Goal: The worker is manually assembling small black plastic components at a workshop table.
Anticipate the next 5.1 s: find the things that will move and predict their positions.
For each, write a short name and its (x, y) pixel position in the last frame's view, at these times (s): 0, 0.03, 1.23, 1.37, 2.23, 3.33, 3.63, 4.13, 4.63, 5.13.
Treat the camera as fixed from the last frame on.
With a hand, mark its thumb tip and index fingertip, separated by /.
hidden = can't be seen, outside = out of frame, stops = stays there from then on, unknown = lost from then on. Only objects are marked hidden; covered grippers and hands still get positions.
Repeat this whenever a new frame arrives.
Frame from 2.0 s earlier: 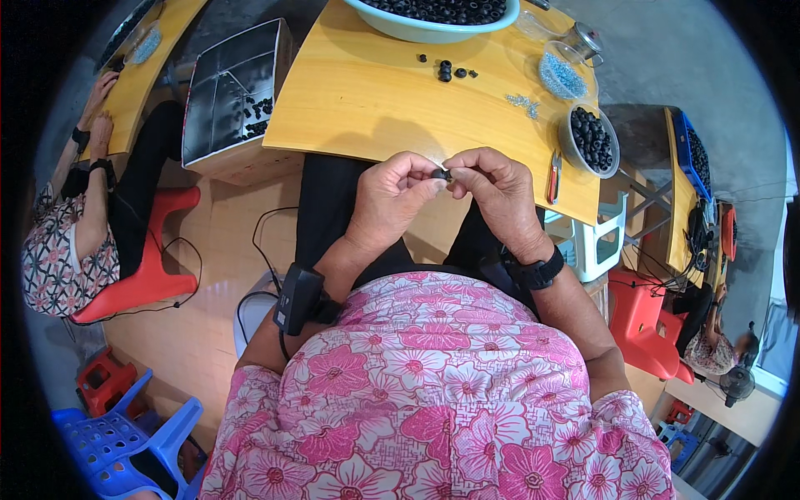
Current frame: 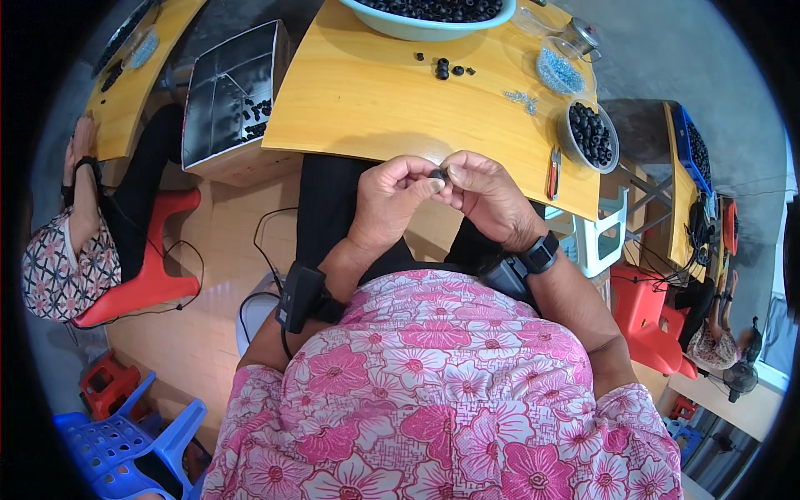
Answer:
left hand: (437, 183)/(439, 173) (438, 183)/(440, 173) (442, 191)/(443, 176) (441, 189)/(442, 174) (448, 192)/(443, 151) (448, 194)/(448, 158) (447, 196)/(449, 162) (447, 198)/(449, 164) (442, 185)/(447, 162) (443, 188)/(444, 172)
right hand: (456, 165)/(446, 169) (457, 166)/(447, 169) (457, 172)/(443, 187) (454, 170)/(443, 188) (440, 184)/(432, 173) (443, 189)/(439, 169) (442, 190)/(438, 172) (443, 192)/(437, 177) (461, 169)/(442, 172) (463, 171)/(443, 178)

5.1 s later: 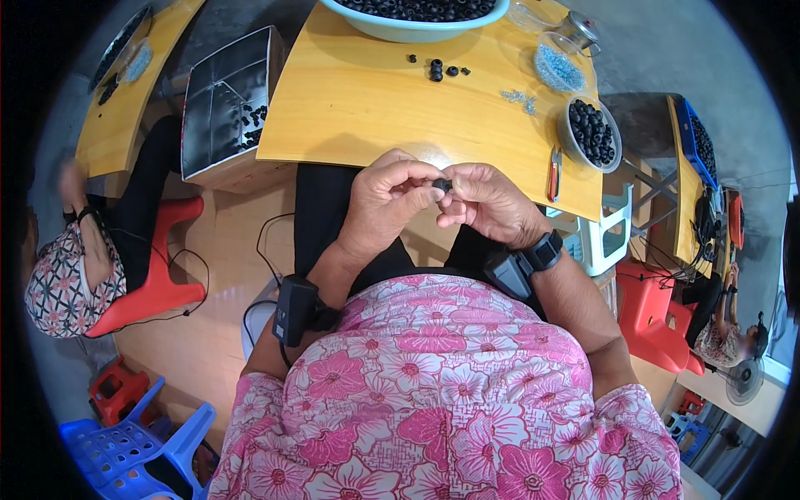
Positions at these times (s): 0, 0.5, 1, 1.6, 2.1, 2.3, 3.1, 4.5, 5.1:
round black plastic cap assembly: (441, 185) (439, 191) (437, 182) (437, 185) (439, 185) (437, 185) (592, 123) hidden hidden
round black plastic cap: (451, 71) (451, 71) (451, 71) (451, 71) (451, 71) (451, 71) (451, 71) (441, 77) (430, 131)
left hand: (438, 196)/(439, 179) (430, 198)/(439, 181) (446, 204)/(449, 161) (449, 204)/(446, 164) (448, 202)/(449, 165) (447, 200)/(448, 167) (411, 168)/(423, 141) (412, 160)/(422, 134) (420, 153)/(424, 136)
right hand: (458, 178)/(439, 185) (450, 183)/(435, 191) (438, 193)/(429, 184) (441, 197)/(435, 182) (443, 199)/(437, 186) (439, 196)/(434, 185) (589, 129)/(598, 123) (442, 94)/(447, 77) (435, 146)/(432, 129)

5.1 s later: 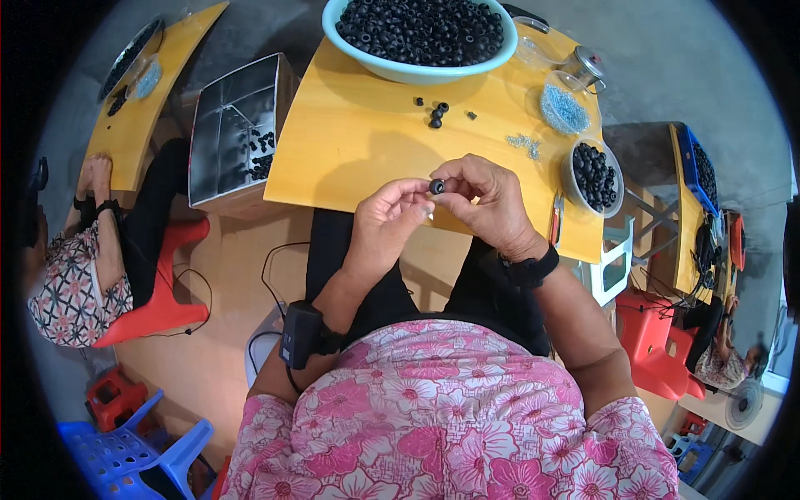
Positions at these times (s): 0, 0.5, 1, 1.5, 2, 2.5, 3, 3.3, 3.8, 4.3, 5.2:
round black plastic cap: (436, 186) (442, 216) (435, 207) (435, 199) (432, 198) (429, 196) (430, 209) (440, 216) (437, 217) (435, 215) (424, 200)
tiny metal spring: hidden hidden hidden hidden (476, 145) (459, 155) (453, 193) (445, 206) (444, 213) (441, 213) hidden
left hand: (426, 205)/(430, 185) (427, 214)/(439, 208) (430, 212)/(434, 205) (430, 206)/(431, 197) (426, 206)/(428, 196) (424, 203)/(427, 194) (423, 213)/(429, 204) (430, 219)/(437, 211) (428, 218)/(436, 210) (425, 211)/(436, 208) (424, 210)/(430, 203)
right hand: (440, 197)/(438, 181) (443, 227)/(439, 206) (481, 200)/(478, 179) (512, 164)/(515, 152) (499, 155)/(496, 144) (468, 158)/(464, 156) (467, 196)/(453, 185) (456, 212)/(441, 200) (453, 225)/(442, 209) (451, 223)/(443, 204) (476, 127)/(471, 119)

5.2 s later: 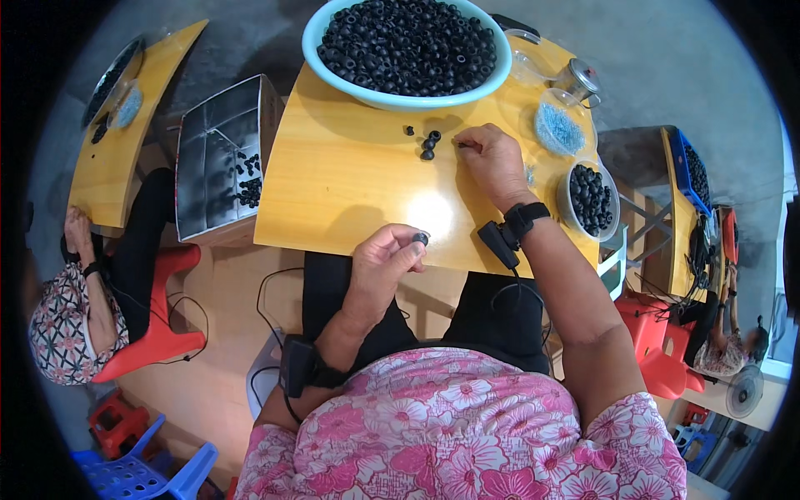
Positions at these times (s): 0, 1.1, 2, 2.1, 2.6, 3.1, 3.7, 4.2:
round black plastic cap: (420, 239) (499, 333) (481, 300) (460, 287) stops
small black plastic insert: (460, 144) (441, 214) (480, 234) (493, 252) (473, 280) (469, 282) (470, 285) (467, 293)
left hand: (419, 245)/(425, 237) (497, 336)/(507, 332) (468, 300)/(486, 291) (453, 290)/(466, 279) (452, 296)/(458, 283) stops
right hand: (468, 149)/(462, 141) (450, 217)/(439, 203) (480, 240)/(471, 223) (496, 253)/(487, 238) (481, 279)/(472, 261) (478, 278)/(469, 263) (476, 282)/(470, 269) (472, 288)/(468, 280)

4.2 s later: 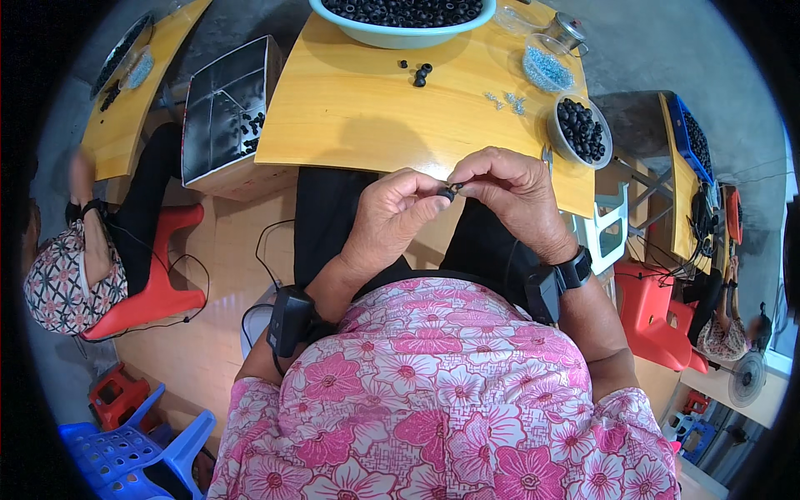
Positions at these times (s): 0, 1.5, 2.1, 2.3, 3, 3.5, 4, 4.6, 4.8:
left hand: (443, 203)/(444, 196) (440, 203)/(441, 194) (442, 208)/(440, 196) (441, 210)/(441, 197) (443, 212)/(446, 191) (443, 212)/(447, 190) (442, 212)/(443, 197) (447, 212)/(445, 173) (456, 211)/(457, 174)
right hand: (462, 192)/(456, 180) (455, 188)/(448, 173) (459, 193)/(446, 171) (460, 194)/(441, 174) (459, 196)/(437, 175) (458, 194)/(441, 199) (457, 192)/(444, 208) (447, 203)/(437, 197) (448, 206)/(441, 193)

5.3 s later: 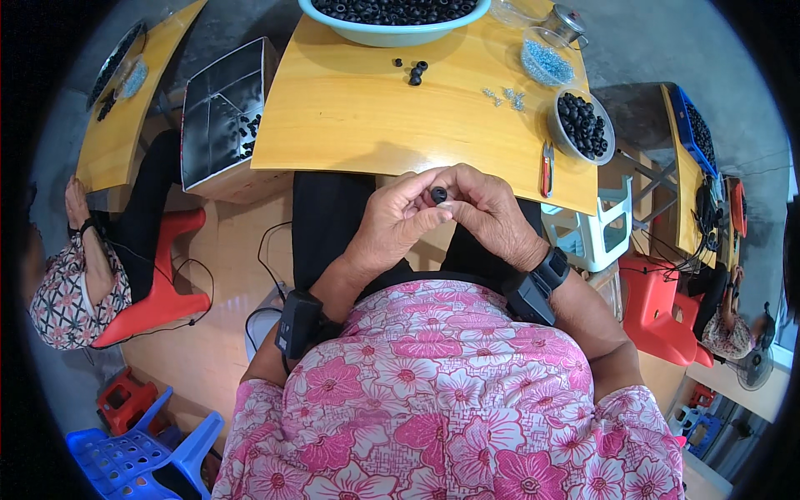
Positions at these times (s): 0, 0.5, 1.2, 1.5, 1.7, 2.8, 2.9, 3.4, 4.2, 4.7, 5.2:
round black plastic cap: (438, 195) (436, 189) (432, 187) (432, 190) (430, 191) (436, 195) (435, 196) (434, 195) (447, 184) (601, 123) hidden
left hand: (449, 214)/(448, 173) (447, 204)/(446, 172) (439, 197)/(443, 171) (423, 184)/(439, 171) (421, 185)/(437, 172) (430, 189)/(443, 175) (430, 190)/(443, 175) (444, 213)/(448, 175) (442, 202)/(441, 171) (420, 192)/(431, 166) (409, 161)/(417, 141)
right hand: (444, 209)/(442, 193) (443, 201)/(440, 189) (436, 199)/(434, 187) (435, 201)/(430, 185) (435, 202)/(429, 181) (435, 211)/(431, 188) (435, 210)/(430, 188) (447, 209)/(437, 190) (448, 192)/(445, 179) (601, 126)/(608, 125) (480, 97)/(477, 79)

